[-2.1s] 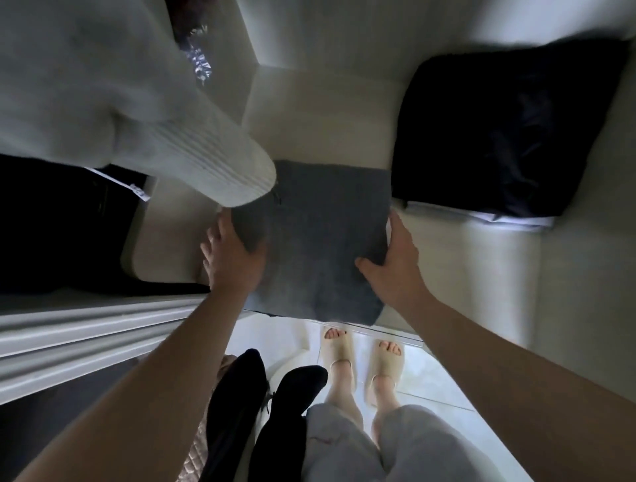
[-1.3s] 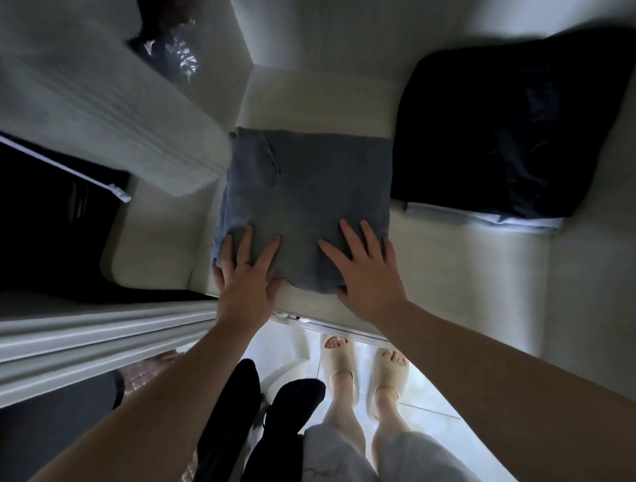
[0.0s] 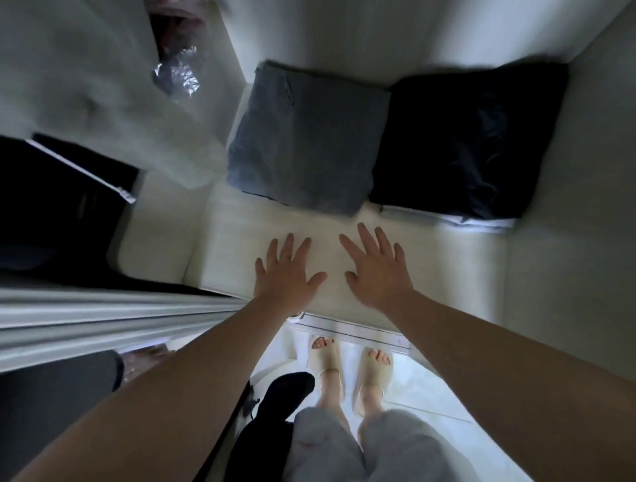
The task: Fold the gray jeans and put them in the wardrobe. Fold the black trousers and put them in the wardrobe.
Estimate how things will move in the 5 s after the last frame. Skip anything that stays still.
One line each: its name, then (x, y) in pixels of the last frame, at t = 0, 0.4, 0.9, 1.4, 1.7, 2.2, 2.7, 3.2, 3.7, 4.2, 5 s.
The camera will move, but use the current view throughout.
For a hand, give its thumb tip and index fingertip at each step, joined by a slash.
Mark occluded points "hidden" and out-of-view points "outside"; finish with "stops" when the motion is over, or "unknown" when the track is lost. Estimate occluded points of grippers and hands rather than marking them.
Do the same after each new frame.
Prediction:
black trousers: (266, 432) (266, 432) (266, 432) (266, 432) (266, 432) outside outside hidden hidden hidden hidden
left hand: (322, 269)/(304, 234) (338, 319)/(314, 272) outside outside outside outside unknown
right hand: (347, 269)/(343, 230) (369, 351)/(367, 300) outside outside outside outside unknown

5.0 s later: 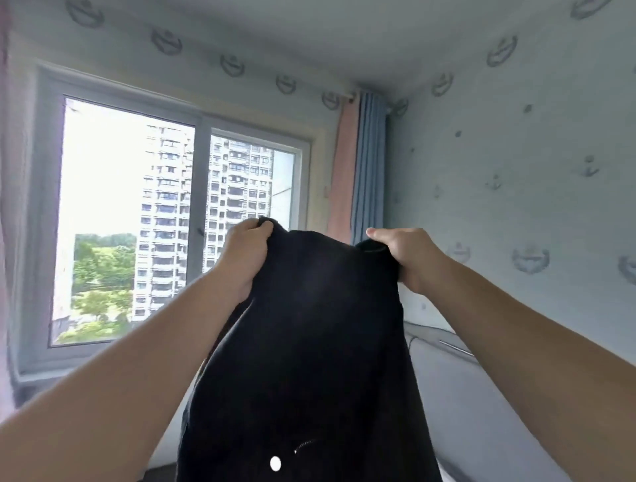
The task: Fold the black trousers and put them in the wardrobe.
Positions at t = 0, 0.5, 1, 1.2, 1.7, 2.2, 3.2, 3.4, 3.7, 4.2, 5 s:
black trousers: (313, 363) outside outside outside outside outside outside outside outside outside outside
left hand: (269, 222)/(280, 229) outside outside outside outside outside outside outside (308, 460)/(308, 467) outside outside
right hand: (363, 235)/(365, 247) outside outside outside outside outside outside outside outside outside outside

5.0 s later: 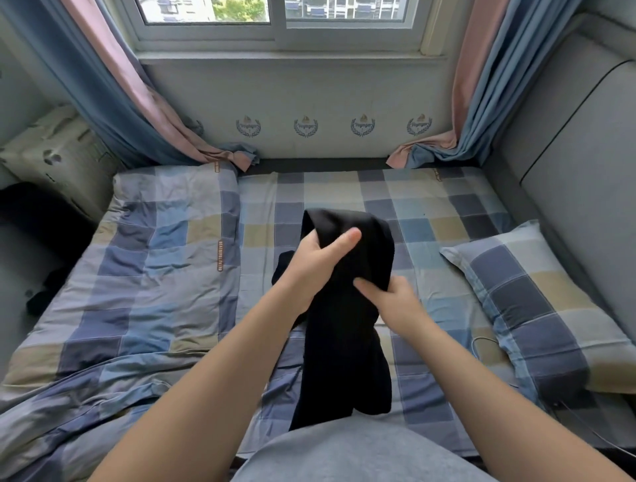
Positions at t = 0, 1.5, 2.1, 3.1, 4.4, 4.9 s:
black trousers: (341, 313) (354, 309) (332, 343) (353, 309) (316, 341) (317, 346)
left hand: (359, 229)/(353, 227) (345, 277)/(343, 286) (326, 241)/(329, 242) (302, 294)/(314, 293) (204, 317)/(208, 307) (194, 342)/(199, 337)
right hand: (354, 276)/(349, 277) (382, 233)/(373, 240) (331, 306)/(337, 281) (422, 239)/(412, 236) (404, 308)/(407, 312) (433, 320)/(420, 316)

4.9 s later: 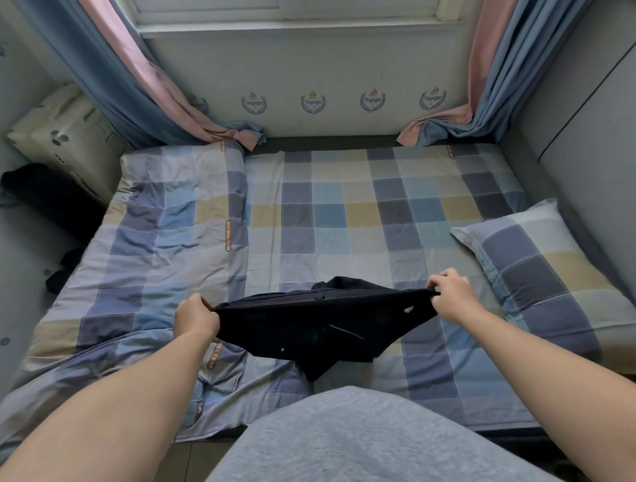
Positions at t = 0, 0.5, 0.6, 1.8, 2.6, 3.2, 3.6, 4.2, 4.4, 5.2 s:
black trousers: (323, 323) (318, 323) (317, 320) (296, 80) outside outside outside outside outside hidden
left hand: (202, 317)/(207, 313) (217, 308)/(221, 304) (218, 298)/(220, 296) outside outside unknown
right hand: (441, 299)/(428, 295) (441, 291)/(436, 287) (433, 286)/(432, 281) outside unknown

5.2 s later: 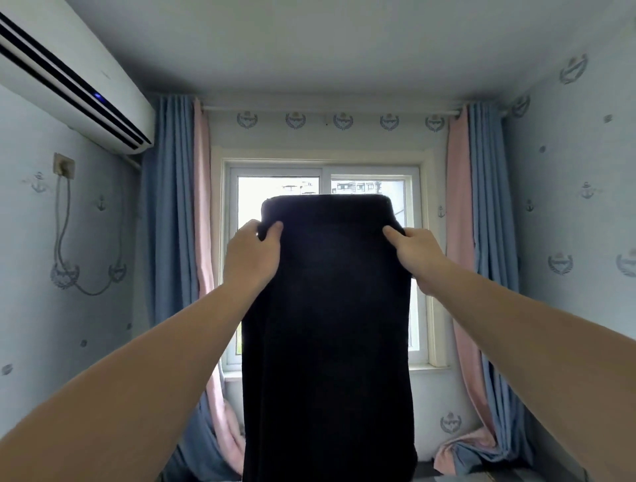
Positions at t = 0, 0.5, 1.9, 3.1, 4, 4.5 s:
black trousers: (330, 348) outside outside outside outside outside
left hand: (275, 220)/(271, 230) (201, 267)/(179, 319) outside outside outside unknown
right hand: (385, 227)/(381, 239) (416, 274)/(413, 288) outside outside outside outside

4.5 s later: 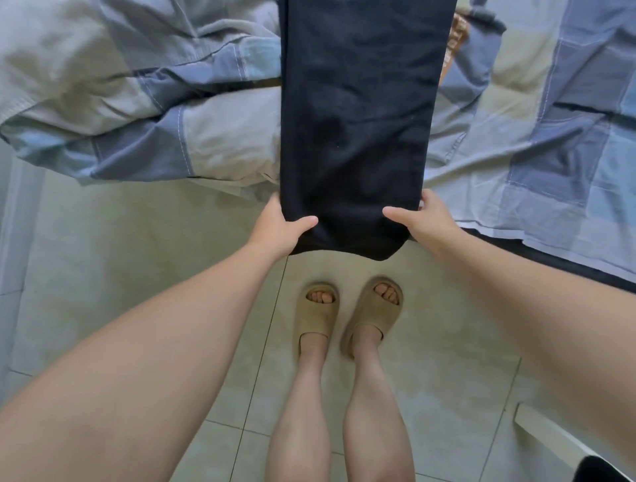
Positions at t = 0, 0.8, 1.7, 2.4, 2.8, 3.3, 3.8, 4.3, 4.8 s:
black trousers: (360, 99) outside outside hidden hidden outside (351, 12) (352, 53) (345, 94)
left hand: (314, 217)/(296, 196) (240, 277)/(245, 276) outside outside outside outside outside (276, 190)/(250, 192) (282, 215)/(269, 212)
right hand: (384, 209)/(398, 197) (483, 308)/(482, 294) outside outside unknown

